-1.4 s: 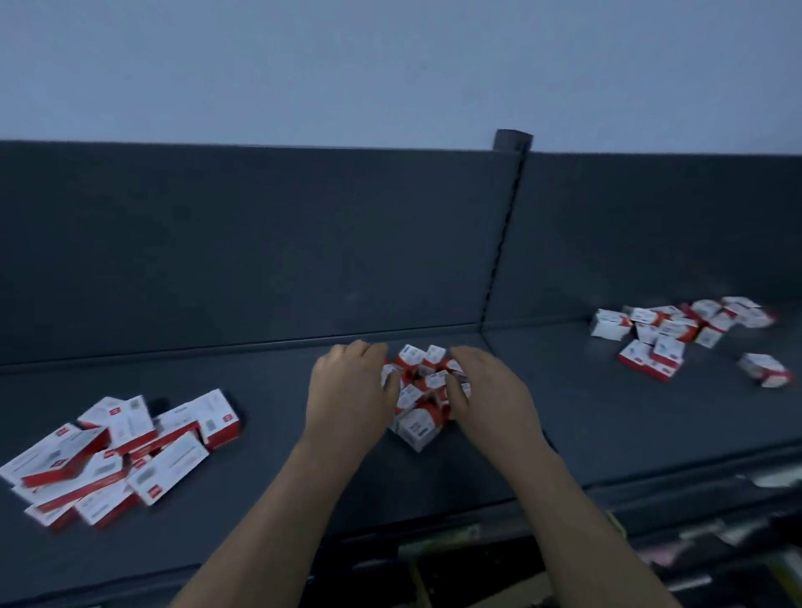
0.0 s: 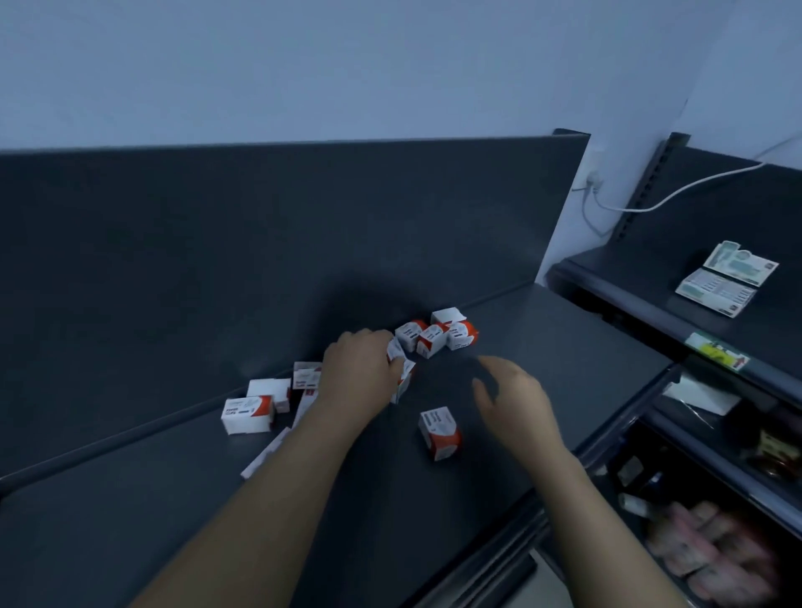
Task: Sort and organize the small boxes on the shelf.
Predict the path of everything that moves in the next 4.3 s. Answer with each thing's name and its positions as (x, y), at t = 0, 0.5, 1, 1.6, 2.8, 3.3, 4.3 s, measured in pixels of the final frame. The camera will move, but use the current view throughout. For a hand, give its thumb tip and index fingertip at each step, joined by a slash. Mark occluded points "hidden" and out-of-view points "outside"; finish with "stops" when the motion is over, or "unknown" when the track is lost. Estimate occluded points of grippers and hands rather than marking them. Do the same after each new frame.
orange-white paper clip box: hidden hidden (398, 324) (224, 399) outside outside outside
orange-white paper clip box: (461, 333) (461, 333) (447, 338) (306, 363) outside hidden hidden
left hand: (398, 349)/(390, 339) (441, 337)/(425, 331) (405, 330)/(397, 324) (227, 400)/(213, 397) outside outside (383, 398)/(370, 388)
right hand: (476, 377)/(481, 353) (480, 339)/(471, 325) (444, 348)/(444, 326) (304, 383)/(294, 353) outside (0, 574)/(13, 507) (432, 450)/(428, 398)

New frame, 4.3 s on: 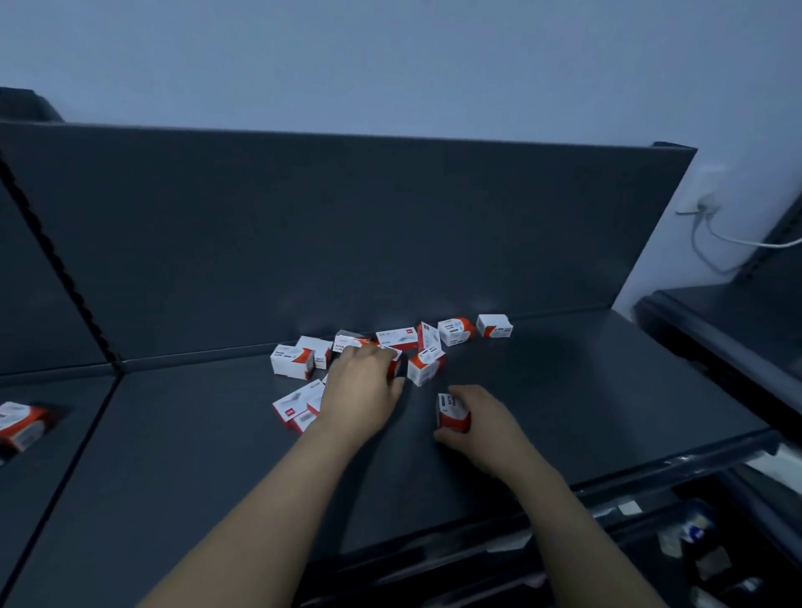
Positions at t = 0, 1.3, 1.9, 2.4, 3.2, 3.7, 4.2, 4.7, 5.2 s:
orange-white paper clip box: (392, 361) outside outside outside outside stops
orange-white paper clip box: (454, 412) (110, 425) outside outside outside stops
left hand: (399, 371)/(391, 361) outside outside outside outside (79, 452)/(110, 420) (341, 394)/(331, 391) (380, 353)/(387, 331) (396, 332)/(392, 320)
right hand: (435, 432)/(447, 386) (90, 463)/(97, 397) outside outside outside (170, 499)/(208, 441) (433, 450)/(449, 406) (477, 393)/(483, 361) (473, 346)/(463, 326)

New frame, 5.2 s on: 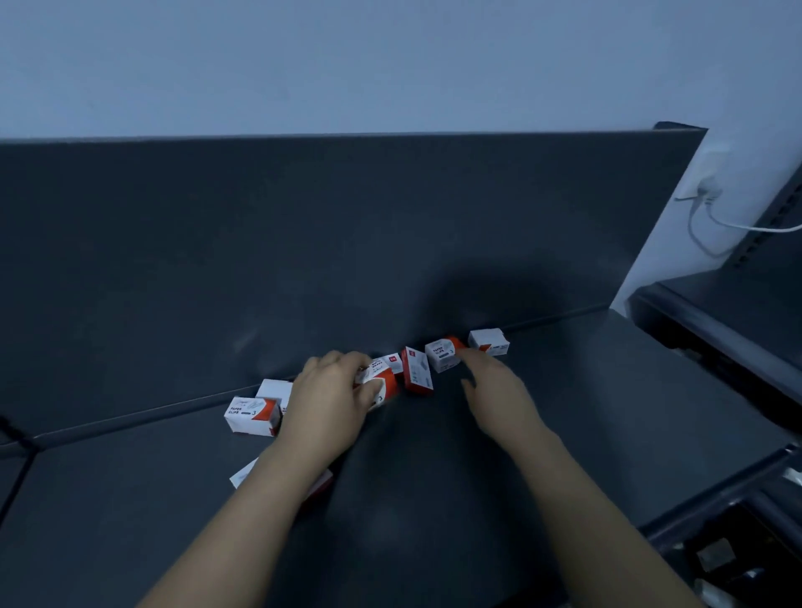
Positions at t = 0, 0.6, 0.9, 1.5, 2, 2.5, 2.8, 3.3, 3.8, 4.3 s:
orange-white paper clip box: (380, 386) (341, 400) (261, 444) outside outside outside outside outside stops
orange-white paper clip box: (444, 352) (435, 344) (333, 383) outside outside outside outside outside outside outside
flat red-white staple box: hidden hidden hidden hidden hidden hidden hidden (291, 470) (291, 470) (331, 446)
left hand: (376, 373)/(371, 356) (335, 403)/(331, 374) (243, 457)/(251, 418) outside outside outside outside outside (97, 594)/(129, 537) (335, 464)/(311, 468)
right hand: (469, 377)/(455, 352) (437, 358)/(432, 338) (335, 398)/(317, 358) outside outside outside outside outside outside/(249, 569) (437, 489)/(440, 450)

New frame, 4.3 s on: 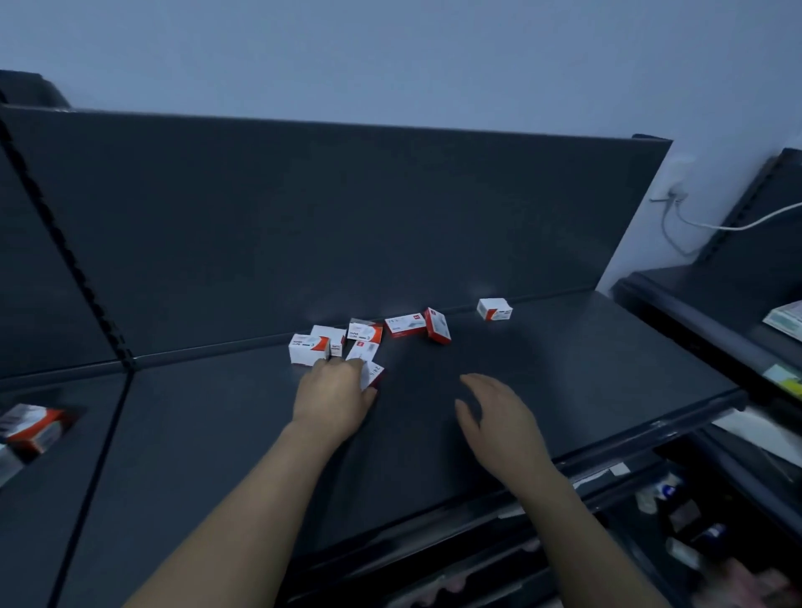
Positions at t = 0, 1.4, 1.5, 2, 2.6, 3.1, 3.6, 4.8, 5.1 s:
flat red-white staple box: (371, 374) (307, 345) (273, 364) outside hidden outside outside outside hidden
flat red-white staple box: (437, 325) (376, 326) (346, 342) (20, 460) outside outside outside hidden hidden
left hand: (375, 385)/(357, 386) (307, 358)/(300, 326) (275, 377)/(267, 347) outside unknown
right hand: (458, 404)/(461, 378) (380, 343)/(368, 315) (354, 359)/(338, 324) (54, 473)/outside outside outside outside outside outside

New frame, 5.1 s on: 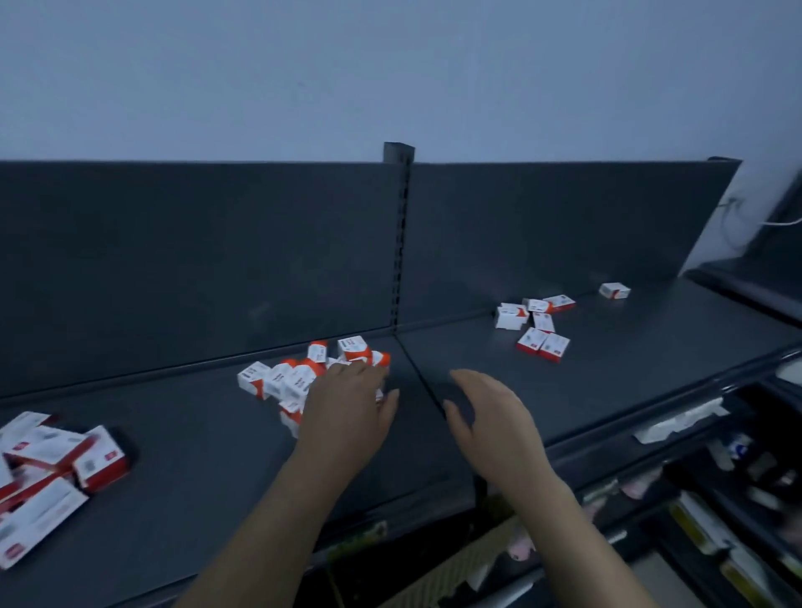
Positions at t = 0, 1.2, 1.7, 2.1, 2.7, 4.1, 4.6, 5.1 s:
flat red-white staple box: (531, 340) (531, 340) (511, 336) (468, 345) (262, 437) outside outside outside
flat red-white staple box: (554, 346) (554, 346) (547, 352) (511, 335) (338, 393) (90, 414) (96, 416) (96, 416)
left hand: (393, 385)/(387, 377) (539, 340)/(535, 338) (515, 344)/(506, 327) (475, 353)/(459, 328) (275, 445)/(241, 419) outside (12, 480)/(8, 456) (227, 436)/(226, 412)
right hand: (447, 402)/(450, 371) (583, 343)/(568, 324) (558, 353)/(541, 336) (523, 344)/(512, 328) (349, 406)/(334, 379) (106, 409)/(102, 412) (109, 420)/(106, 409) (303, 419)/(303, 389)

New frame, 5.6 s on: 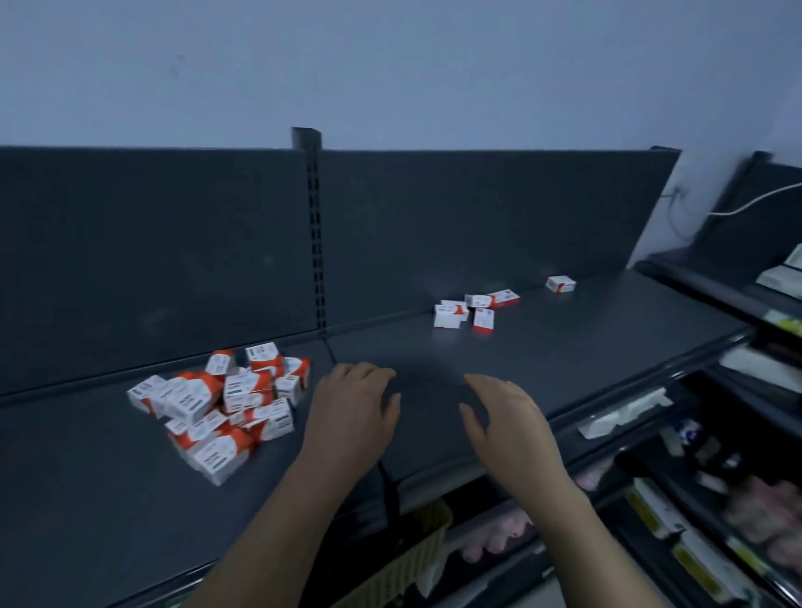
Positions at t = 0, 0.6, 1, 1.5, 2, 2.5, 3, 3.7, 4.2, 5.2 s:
orange-white paper clip box: (447, 316) (447, 316) (447, 316) (446, 317) (433, 325) (313, 395) (231, 477) (201, 493) (201, 493) hidden
orange-white paper clip box: (480, 301) (480, 301) (480, 301) (478, 300) (474, 300) (384, 356) (307, 442) (305, 438) (303, 435) hidden
left hand: (396, 392)/(393, 370) (469, 328)/(459, 313) (450, 315)/(452, 298) (455, 314)/(446, 308) (452, 328)/(431, 312) (338, 390)/(300, 369) (253, 474)/(223, 451) (303, 408)/(294, 392) (446, 334)/(437, 317) (491, 306)/(473, 303)
right hand: (463, 407)/(463, 379) (539, 347)/(535, 329) (514, 312)/(511, 296) (483, 304)/(478, 294) (470, 309)/(476, 299) (389, 365)/(376, 350) (313, 454)/(290, 431) (360, 393)/(353, 362) (500, 341)/(494, 323) (514, 304)/(506, 288)

